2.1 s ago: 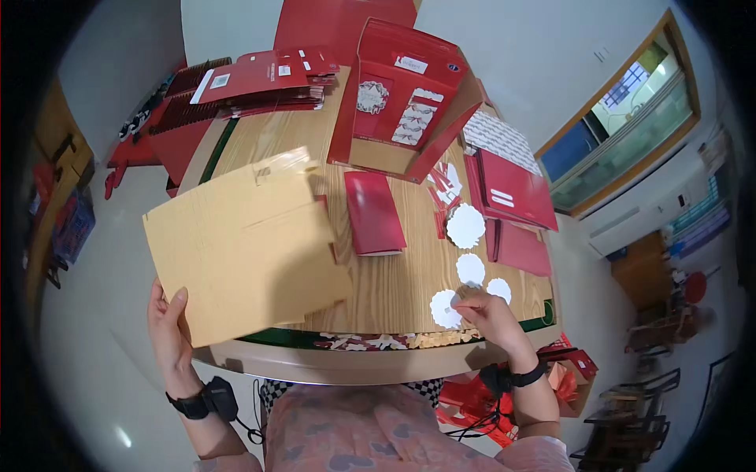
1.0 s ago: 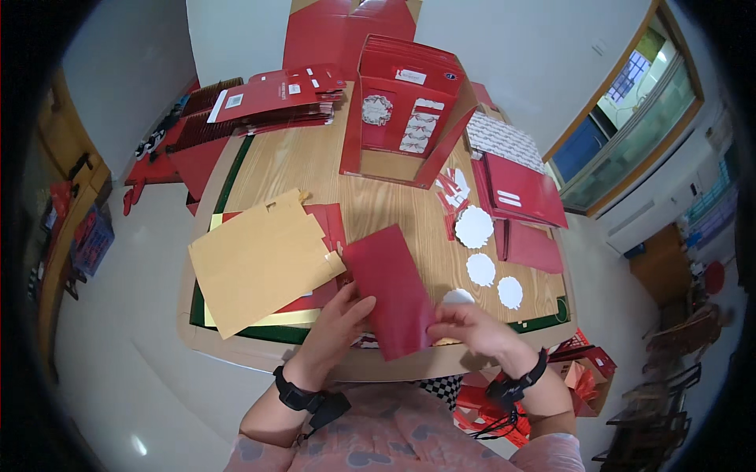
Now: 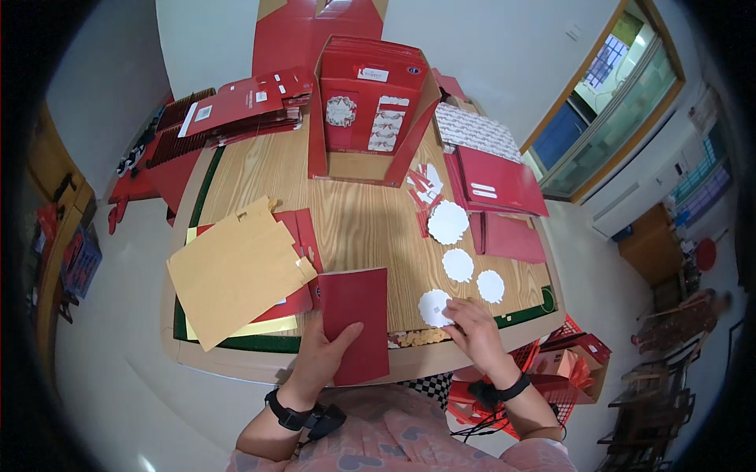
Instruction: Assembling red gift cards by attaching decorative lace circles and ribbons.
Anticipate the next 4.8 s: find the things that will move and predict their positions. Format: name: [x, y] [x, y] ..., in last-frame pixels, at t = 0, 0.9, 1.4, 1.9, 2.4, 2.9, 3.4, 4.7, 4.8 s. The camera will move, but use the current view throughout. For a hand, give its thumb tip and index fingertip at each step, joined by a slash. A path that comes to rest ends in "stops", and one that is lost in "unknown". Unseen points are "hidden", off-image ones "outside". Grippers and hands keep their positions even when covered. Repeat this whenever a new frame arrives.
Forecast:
red folded card: [354, 324] [360, 324] [367, 319] [355, 314] [364, 320] [368, 323] hidden [372, 240] [374, 234]
white lace paper circle: [436, 308] [439, 300] [395, 316] [385, 354] [371, 335] [371, 324] [369, 323] [368, 224] [370, 220]
left hand: [358, 323]/[357, 306] [363, 323]/[350, 295] [360, 310]/[358, 288] [348, 314]/[348, 293] [357, 312]/[347, 281] [339, 302]/[346, 288] unknown
right hand: [449, 324]/[449, 309] [451, 312]/[454, 309] [416, 321]/[415, 315] [416, 360]/[410, 364] [397, 333]/[395, 325] [394, 317]/[391, 313] [390, 315]/[387, 312] [385, 245]/[392, 217] [384, 236]/[389, 211]

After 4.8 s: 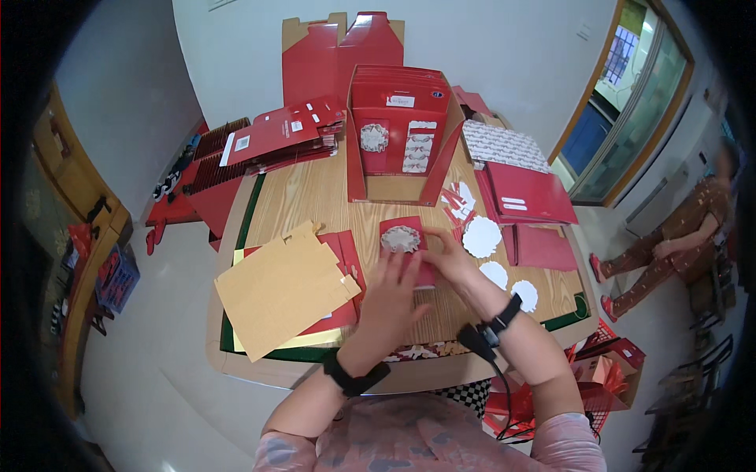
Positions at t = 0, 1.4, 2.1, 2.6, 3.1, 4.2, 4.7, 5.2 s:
red folded card: [405, 253] [378, 236] stops
white lace paper circle: [400, 240] [375, 222] stops
white lace paper circle: [494, 276] [494, 276] [494, 276] [494, 276] [494, 276] [494, 276] [484, 284] [476, 294]
small yellow adhesive strip: hidden [341, 288] [338, 296] [343, 290] [340, 292] [493, 275] [486, 280] [472, 293]
left hand: [412, 294]/[400, 250] [328, 321]/[326, 292] [329, 318]/[334, 298] [329, 317]/[333, 299] [330, 319]/[336, 301] [445, 316]/[447, 307] [468, 326]/[479, 301] [464, 334]/[470, 309]
right hand: [415, 253]/[419, 230] [349, 280]/[350, 284] [340, 295]/[346, 293] [345, 292]/[349, 289] [344, 290]/[347, 286] [501, 273]/[502, 269] [486, 279]/[490, 277] [475, 291]/[478, 288]

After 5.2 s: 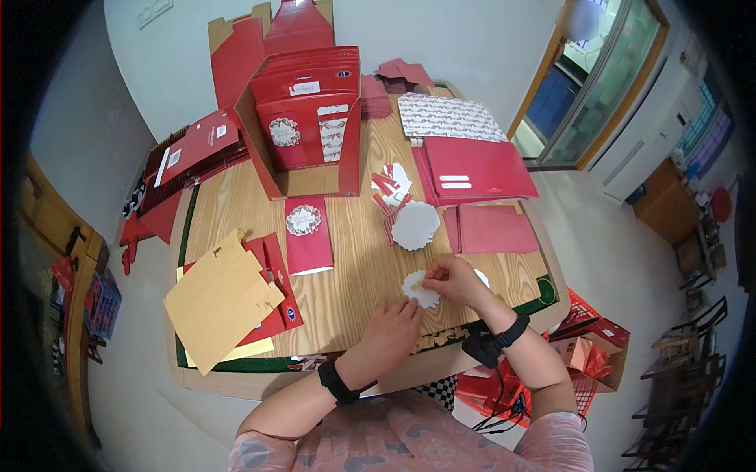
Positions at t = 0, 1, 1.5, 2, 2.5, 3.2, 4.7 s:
white lace paper circle: [480, 280] [480, 280] [480, 280] [480, 280] [443, 312] [440, 311] [442, 306]
small yellow adhesive strip: [421, 286] [423, 284] [425, 285] [444, 263] [457, 291] [443, 307] [470, 279]
left hand: [411, 332]/[416, 306] [411, 326]/[412, 303] [410, 324]/[414, 304] [413, 323]/[418, 304] [417, 330]/[423, 305] [425, 345]/[435, 320] [434, 339]/[445, 325]
right hand: [424, 283]/[428, 280] [428, 283]/[431, 279] [426, 283]/[430, 279] [445, 267]/[449, 264] [458, 291]/[461, 289] [445, 305]/[448, 303] [462, 291]/[472, 276]

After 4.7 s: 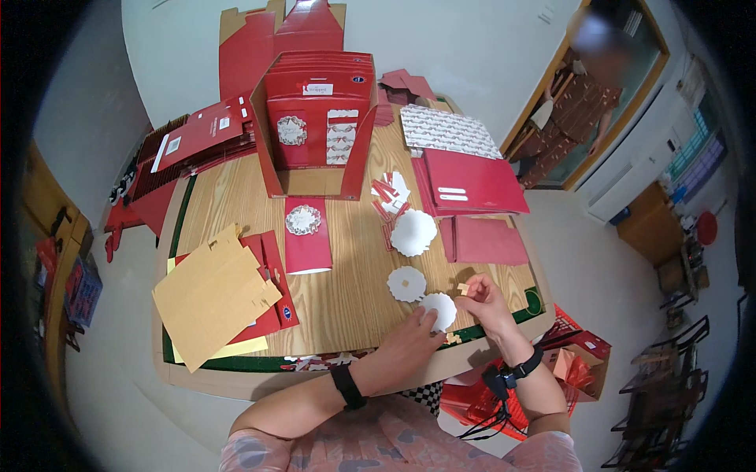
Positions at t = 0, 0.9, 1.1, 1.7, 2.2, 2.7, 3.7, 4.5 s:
white lace paper circle: [406, 283] [430, 295] stops
white lace paper circle: [437, 312] [458, 279] stops
small yellow adhesive strip: [463, 288] [480, 267] [451, 253] [417, 240] [414, 235] [422, 222] [441, 189] [483, 208]
left hand: [427, 344]/[438, 331] [414, 340]/[423, 313] [398, 329]/[408, 305] [373, 280]/[371, 266] [404, 231]/[399, 234] [403, 241]/[401, 244] [410, 231]/[409, 232] [414, 216]/[407, 215]
right hand: [455, 298]/[465, 284] [479, 274]/[487, 267] [454, 262]/[460, 252] [418, 244]/[420, 241] [413, 235]/[417, 236] [425, 230]/[425, 228] [429, 240]/[423, 225] [467, 242]/[470, 227]

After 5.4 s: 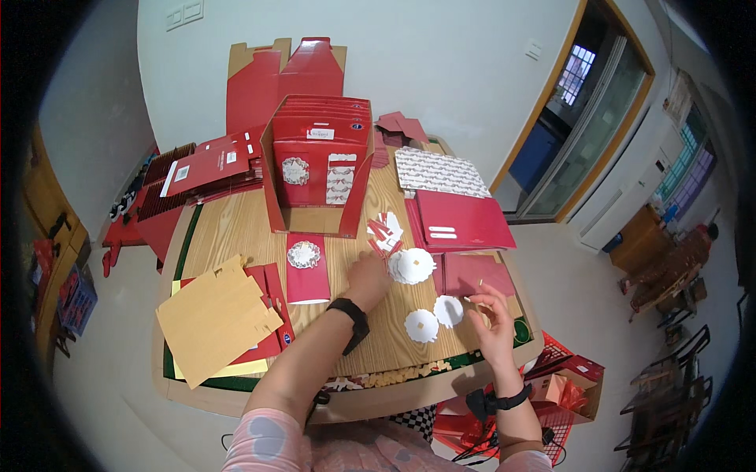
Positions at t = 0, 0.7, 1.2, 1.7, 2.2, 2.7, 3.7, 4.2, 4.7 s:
small yellow adhesive strip: [481, 282] [487, 308] [429, 326] [361, 342] [361, 346] [361, 347] [371, 329] hidden hidden
left hand: [391, 273]/[374, 261] [370, 275]/[369, 272] [349, 355]/[348, 355] [336, 359]/[342, 354] [339, 363]/[345, 354] [342, 363]/[348, 353] [340, 357]/[347, 354] [345, 355]/[350, 348] [344, 351]/[352, 350]
right hand: [470, 312]/[472, 299] [473, 340]/[482, 322] [407, 365]/[424, 327] [359, 361]/[369, 336] [361, 359]/[370, 340] [362, 358]/[370, 341] [366, 352]/[377, 329] [365, 350]/[374, 339] [360, 355]/[368, 347]

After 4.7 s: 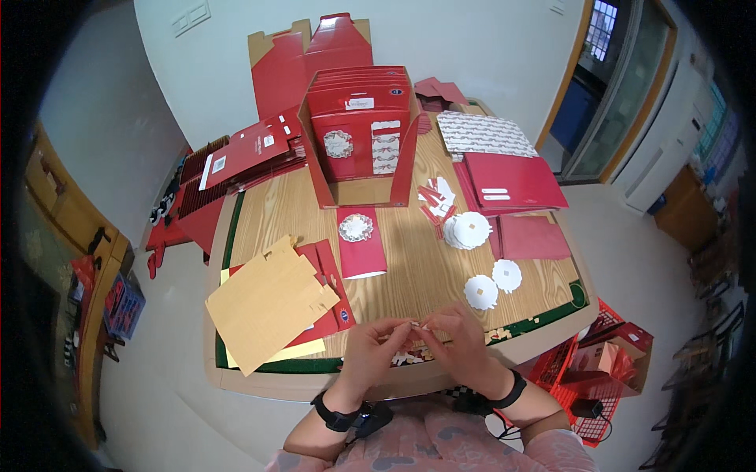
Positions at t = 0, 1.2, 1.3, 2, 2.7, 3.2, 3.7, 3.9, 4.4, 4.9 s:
small yellow adhesive strip: hidden hidden hidden hidden [440, 315] [433, 292] [432, 290] [430, 291] [428, 293] [417, 291]
small paper ribbon label: [417, 326] [417, 314] [417, 314] [422, 325] [419, 307] [420, 303] [417, 304] stops
left hand: [404, 323]/[412, 321] [414, 327]/[414, 320] [413, 326]/[414, 320] [416, 335]/[418, 327] [407, 321]/[410, 316] stops
right hand: [421, 326]/[430, 318] [426, 321]/[438, 307] [426, 321]/[436, 307] [430, 328]/[441, 306] [426, 326]/[443, 308] [425, 320]/[441, 295] [426, 321]/[438, 293] [425, 321]/[436, 294] [424, 323]/[431, 297] [425, 323]/[423, 293]

